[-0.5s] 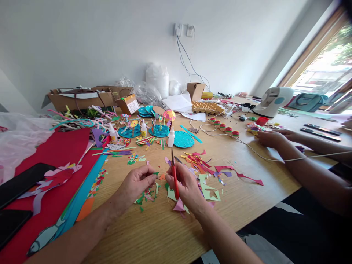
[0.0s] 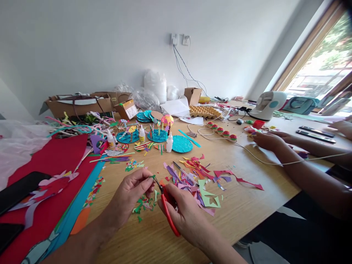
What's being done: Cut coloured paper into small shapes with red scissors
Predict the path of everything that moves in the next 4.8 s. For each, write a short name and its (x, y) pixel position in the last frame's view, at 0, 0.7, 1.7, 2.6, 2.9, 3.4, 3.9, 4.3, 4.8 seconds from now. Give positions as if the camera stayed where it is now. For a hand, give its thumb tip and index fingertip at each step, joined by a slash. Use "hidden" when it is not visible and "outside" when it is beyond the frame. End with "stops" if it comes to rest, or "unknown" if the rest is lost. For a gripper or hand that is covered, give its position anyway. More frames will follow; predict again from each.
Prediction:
red-handled scissors: (166, 202) (164, 202) (164, 206) (163, 207) (163, 208) (164, 208) (163, 209) stops
small green paper piece: (153, 177) (154, 179) (149, 183) (147, 185) (148, 187) (146, 187) (145, 187) (145, 186) (145, 190)
left hand: (154, 178)/(156, 185) (156, 181)/(157, 188) (149, 182)/(149, 187) (150, 187)/(150, 192) (150, 188)/(151, 192) (148, 188)/(147, 191) (145, 187)/(143, 190) (148, 188)/(145, 193) (147, 192)/(144, 197)
right hand: (163, 199)/(169, 206) (162, 199)/(169, 206) (161, 203)/(171, 211) (161, 206)/(169, 213) (160, 206)/(168, 214) (160, 206)/(169, 216) (161, 207)/(169, 216) (161, 208)/(168, 217) (159, 209)/(168, 219)

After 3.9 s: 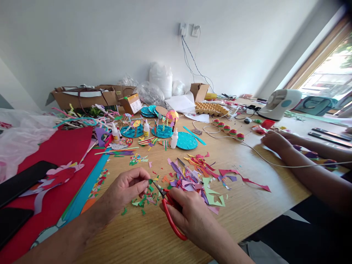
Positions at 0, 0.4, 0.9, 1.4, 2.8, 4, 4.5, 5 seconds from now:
red-handled scissors: (168, 205) (167, 205) (166, 207) (166, 208) (163, 203) (204, 169) (201, 169) (182, 178)
left hand: (151, 182)/(149, 185) (154, 183)/(151, 188) (153, 188)/(150, 192) (149, 187)/(149, 192) (136, 162)/(134, 161) (165, 188)/(171, 189) (167, 188)/(170, 190) (163, 181)/(157, 179)
right hand: (166, 202)/(174, 212) (166, 203)/(173, 213) (164, 205)/(173, 215) (162, 206)/(172, 216) (161, 203)/(168, 204) (205, 160)/(195, 171) (202, 161)/(192, 172) (166, 186)/(172, 181)

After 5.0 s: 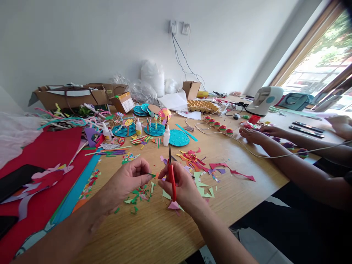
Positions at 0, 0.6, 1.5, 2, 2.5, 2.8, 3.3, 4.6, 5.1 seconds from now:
red-handled scissors: (172, 173) (161, 171) (183, 166) (183, 167) (158, 173) (163, 171) (156, 191) (156, 197) (156, 197)
small green paper piece: (152, 176) (150, 175) hidden hidden (150, 179) (148, 172) (145, 167) (142, 173) (140, 172)
left hand: (153, 176)/(148, 175) (153, 177)/(150, 181) (144, 193)/(147, 197) (145, 189)/(147, 193) (154, 182)/(153, 184) (151, 173)/(149, 179) (147, 169)/(146, 172) (143, 174)/(142, 175) (143, 175)/(142, 179)
right hand: (156, 181)/(163, 176) (153, 176)/(155, 174) (172, 168)/(176, 167) (171, 172)/(175, 170) (153, 179)/(155, 177) (153, 176)/(159, 175) (154, 189)/(159, 194) (155, 195)/(163, 202) (155, 195)/(163, 203)

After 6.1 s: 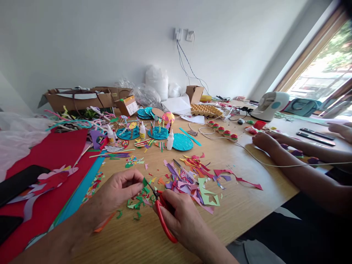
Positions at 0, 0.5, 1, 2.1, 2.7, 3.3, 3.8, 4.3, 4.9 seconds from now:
red-handled scissors: (159, 206) (159, 206) (159, 207) (158, 209) (158, 209) (158, 211) (163, 206) (159, 182) (160, 178)
small green paper piece: (145, 182) (145, 180) (146, 182) (143, 187) (143, 187) (142, 187) (142, 189) (145, 187) (148, 186)
left hand: (145, 185)/(143, 189) (148, 183)/(146, 188) (150, 187)/(148, 191) (144, 187)/(142, 192) (142, 186)/(140, 190) (141, 188)/(138, 190) (141, 188)/(137, 193) (146, 188)/(145, 191) (150, 187)/(148, 194)
right hand: (159, 204)/(168, 213) (158, 205)/(165, 214) (158, 205)/(164, 214) (156, 206)/(164, 215) (157, 207)/(165, 217) (152, 208)/(162, 219) (152, 204)/(160, 219) (148, 192)/(151, 185) (150, 188)/(156, 185)

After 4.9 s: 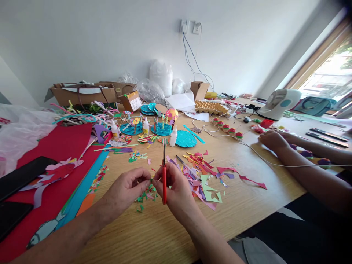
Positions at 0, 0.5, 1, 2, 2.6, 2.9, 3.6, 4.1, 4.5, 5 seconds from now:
red-handled scissors: (164, 173) (158, 196) (159, 196) (161, 176) (163, 172) (164, 170) (161, 188) (156, 196) (157, 197) (158, 202)
small green paper piece: (151, 180) (149, 171) (150, 173) (149, 184) (150, 178) (150, 177) (147, 175) (146, 174) (146, 176) (139, 182)
left hand: (154, 181)/(152, 188) (150, 172)/(151, 176) (150, 175)/(152, 178) (147, 184)/(147, 192) (149, 179)/(149, 186) (149, 179)/(148, 183) (149, 176)/(147, 182) (149, 175)/(149, 178) (148, 177)/(150, 182) (141, 181)/(139, 187)
right hand: (154, 182)/(159, 179) (156, 195)/(160, 201) (156, 195)/(162, 203) (153, 186)/(156, 182) (149, 181)/(156, 176) (149, 180)/(156, 175) (153, 188)/(161, 191) (154, 195)/(159, 201) (155, 197)/(161, 204) (156, 200)/(163, 209)

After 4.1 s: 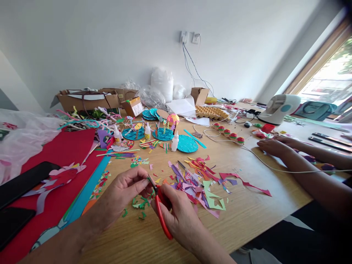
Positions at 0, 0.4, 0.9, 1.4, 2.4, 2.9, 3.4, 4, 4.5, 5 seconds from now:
red-handled scissors: (158, 202) (159, 203) (161, 208) (162, 190) (156, 193) (155, 191) (164, 179) (181, 161) stops
small green paper piece: (149, 180) (149, 182) (142, 188) hidden hidden hidden hidden hidden hidden hidden
yellow paper fish with red and green strips: (150, 144) (150, 144) (150, 144) (150, 144) (150, 144) (150, 143) (145, 137) (167, 169) (167, 171) (165, 175)
left hand: (152, 181)/(152, 184) (151, 183)/(153, 188) (144, 187)/(142, 193) (134, 162)/(134, 166) (146, 143)/(145, 139) (147, 140)/(147, 137) (140, 136)/(141, 136) (156, 166)/(159, 165) (155, 171)/(158, 170) (161, 171)/(159, 170)
right hand: (156, 202)/(162, 208) (157, 204)/(163, 211) (158, 207)/(165, 216) (161, 187)/(165, 191) (154, 201)/(162, 196) (154, 192)/(163, 194) (158, 187)/(169, 183) (170, 165)/(170, 162) stops

